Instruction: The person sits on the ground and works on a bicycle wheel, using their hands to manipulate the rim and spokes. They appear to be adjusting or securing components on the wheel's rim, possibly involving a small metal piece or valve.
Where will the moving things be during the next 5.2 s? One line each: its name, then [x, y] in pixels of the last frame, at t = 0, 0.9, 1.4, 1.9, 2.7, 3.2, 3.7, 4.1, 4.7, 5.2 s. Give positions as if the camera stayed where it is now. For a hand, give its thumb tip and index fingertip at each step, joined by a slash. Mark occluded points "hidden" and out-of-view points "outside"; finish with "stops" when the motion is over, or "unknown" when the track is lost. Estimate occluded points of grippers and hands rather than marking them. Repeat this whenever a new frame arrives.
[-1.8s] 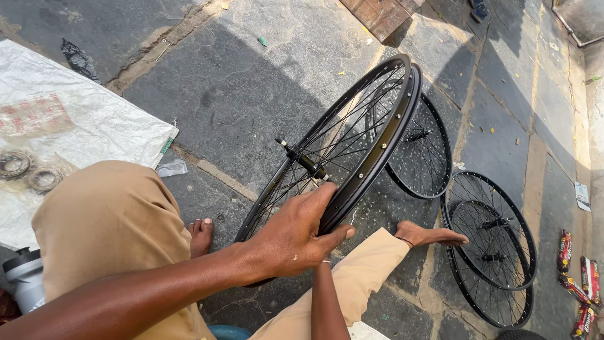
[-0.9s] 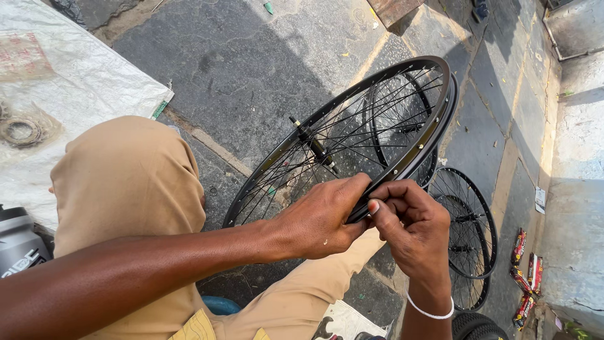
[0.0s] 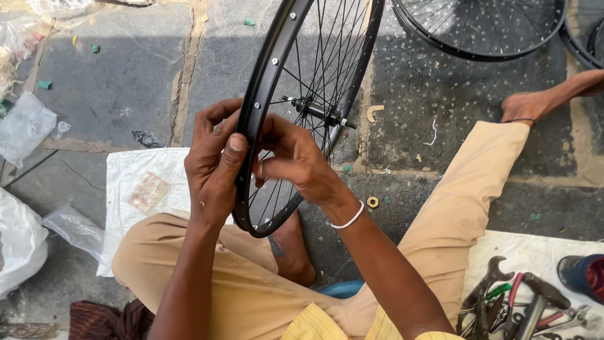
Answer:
black spoked bicycle wheel: [310, 106] [323, 110] [320, 111] [314, 105] [271, 93] [271, 84] [258, 97] [260, 103] [281, 111] [319, 119]
left hand: [241, 139]/[248, 109] [246, 138]/[251, 110] [245, 139]/[249, 113] [248, 118]/[247, 103] [311, 149]/[276, 119] [310, 147]/[284, 127] [314, 152]/[288, 128] [315, 150]/[290, 138] [244, 139]/[248, 112] [237, 155]/[244, 128]
right hand: [265, 156]/[252, 144] [268, 149]/[256, 134] [266, 138]/[247, 138] [296, 135]/[295, 123] [392, 153]/[393, 146] [388, 160]/[394, 161] [309, 119]/[305, 92] [294, 135]/[281, 99] [268, 148]/[253, 137] [255, 163]/[243, 151]

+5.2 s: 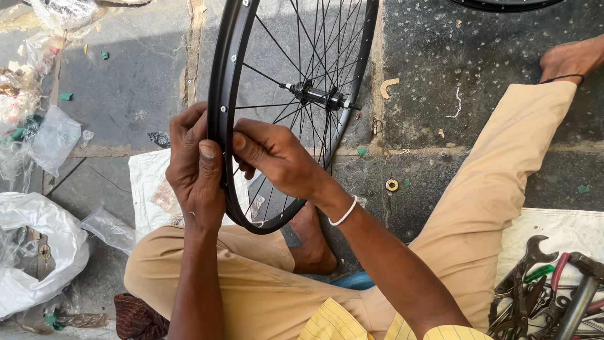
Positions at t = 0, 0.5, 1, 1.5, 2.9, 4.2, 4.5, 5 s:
black spoked bicycle wheel: [302, 94] [309, 93] [305, 93] [305, 76] [269, 92] [262, 70] [261, 63] [255, 60]
left hand: [209, 147]/[219, 115] [214, 145]/[225, 115] [215, 145]/[223, 110] [238, 120]/[257, 140] [301, 159]/[270, 130] [321, 119]/[304, 112] [319, 115]/[302, 108] [314, 115]/[297, 110]
right hand: [236, 152]/[224, 140] [242, 145]/[228, 139] [243, 154]/[233, 139] [329, 117]/[328, 111] [416, 138]/[422, 138] [406, 131]/[421, 131] [407, 132]/[421, 130] [413, 129]/[426, 124]

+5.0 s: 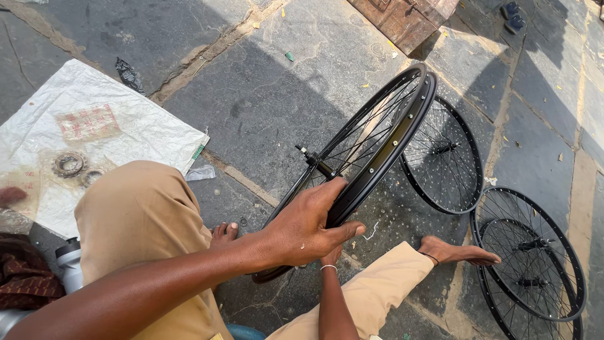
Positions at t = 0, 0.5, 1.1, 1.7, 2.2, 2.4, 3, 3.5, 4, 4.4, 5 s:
black spoked bicycle wheel: [344, 161] [344, 161] [339, 169] [337, 179] [336, 182] [341, 180] [373, 209] [374, 211] [376, 213] [380, 217] [350, 183]
left hand: [362, 230]/[343, 212] [362, 229]/[347, 203] [355, 243]/[341, 216] [369, 254]/[354, 227] [372, 252]/[359, 226] [366, 232]/[349, 218] [338, 208]/[342, 181] [338, 207]/[337, 183] [335, 208]/[339, 183] [354, 208]/[355, 179] [349, 234]/[343, 197]
right hand: [316, 232]/[322, 233] [329, 233]/[333, 233] [332, 226]/[333, 225] [378, 227]/[391, 202] [367, 228]/[380, 194] [415, 229]/[421, 221] [327, 225]/[321, 196] [339, 212]/[316, 200] [344, 216]/[321, 209] [333, 225]/[335, 201] [338, 192]/[346, 181]

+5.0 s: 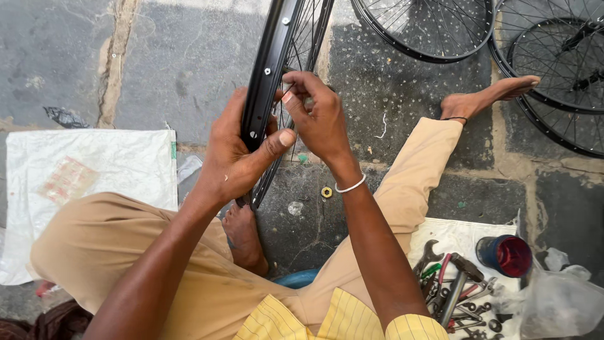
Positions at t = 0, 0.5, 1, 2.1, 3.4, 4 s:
black spoked bicycle wheel: [278, 80] [255, 67] [262, 49] [236, 80] [315, 88] [313, 84]
left hand: [289, 135]/[271, 101] [296, 129]/[273, 110] [308, 137]/[284, 105] [310, 138]/[284, 108] [245, 102]/[243, 74] [242, 98]/[234, 72]
right hand: [286, 97]/[288, 81] [348, 146]/[349, 142] [342, 129]/[340, 126] [286, 106]/[274, 51] [250, 110]/[233, 100] [260, 119]/[247, 111]

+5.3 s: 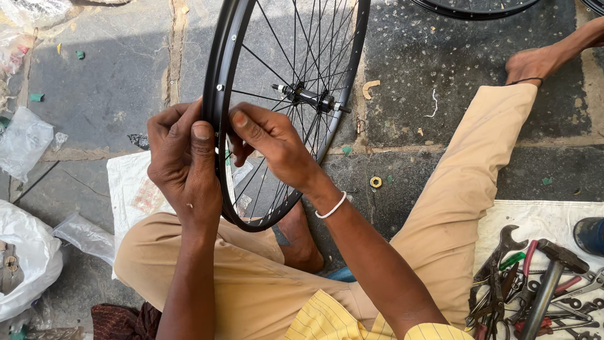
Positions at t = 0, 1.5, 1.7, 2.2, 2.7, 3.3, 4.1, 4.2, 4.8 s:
black spoked bicycle wheel: [294, 96] [287, 68] [285, 72] [269, 79] [237, 80] [252, 57] [236, 77] [232, 82] [232, 92]
left hand: [204, 127]/[204, 106] [290, 157]/[284, 110] [299, 157]/[287, 121] [299, 129]/[271, 101] [274, 133]/[254, 124] [286, 143]/[267, 138] [278, 125]/[264, 117] [275, 126]/[262, 114] [281, 125]/[264, 116]
right hand: [232, 136]/[222, 130] [318, 138]/[311, 121] [308, 142]/[306, 125] [364, 105]/[367, 91] [400, 146]/[413, 146] [400, 143]/[411, 148] [306, 28]/[299, 23] [258, 75]/[249, 57] [251, 104]/[232, 68]

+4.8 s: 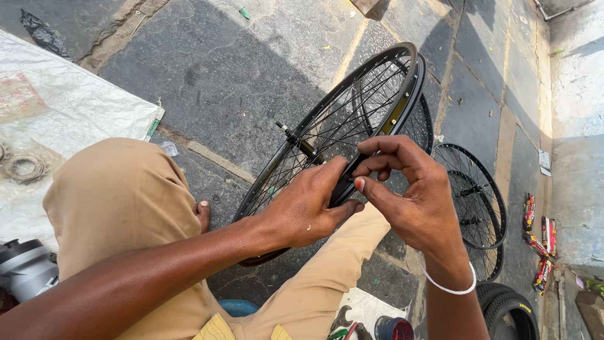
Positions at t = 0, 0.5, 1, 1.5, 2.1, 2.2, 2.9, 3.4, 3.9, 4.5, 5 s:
black spoked bicycle wheel: [323, 146] [337, 143] [369, 157] [365, 170] [369, 173] [367, 172] [361, 170] [356, 158] [332, 151] [335, 123] [330, 118]
left hand: [362, 209]/[341, 187] [365, 206]/[350, 187] [348, 169]/[348, 144] [337, 161]/[332, 134] [343, 167]/[336, 140] [345, 164]/[337, 137] [332, 161]/[328, 137] [364, 190]/[348, 155] [343, 210]/[333, 169] [360, 207]/[343, 173] [359, 185]/[339, 163]
right hand: [358, 182]/[365, 150] [365, 183]/[378, 147] [335, 183]/[331, 157] [329, 169]/[312, 158] [332, 180]/[315, 168] [329, 185]/[322, 162] [338, 168]/[322, 156] [330, 168]/[328, 162] [340, 172]/[341, 166] [309, 211]/[309, 210] [316, 211]/[315, 210]

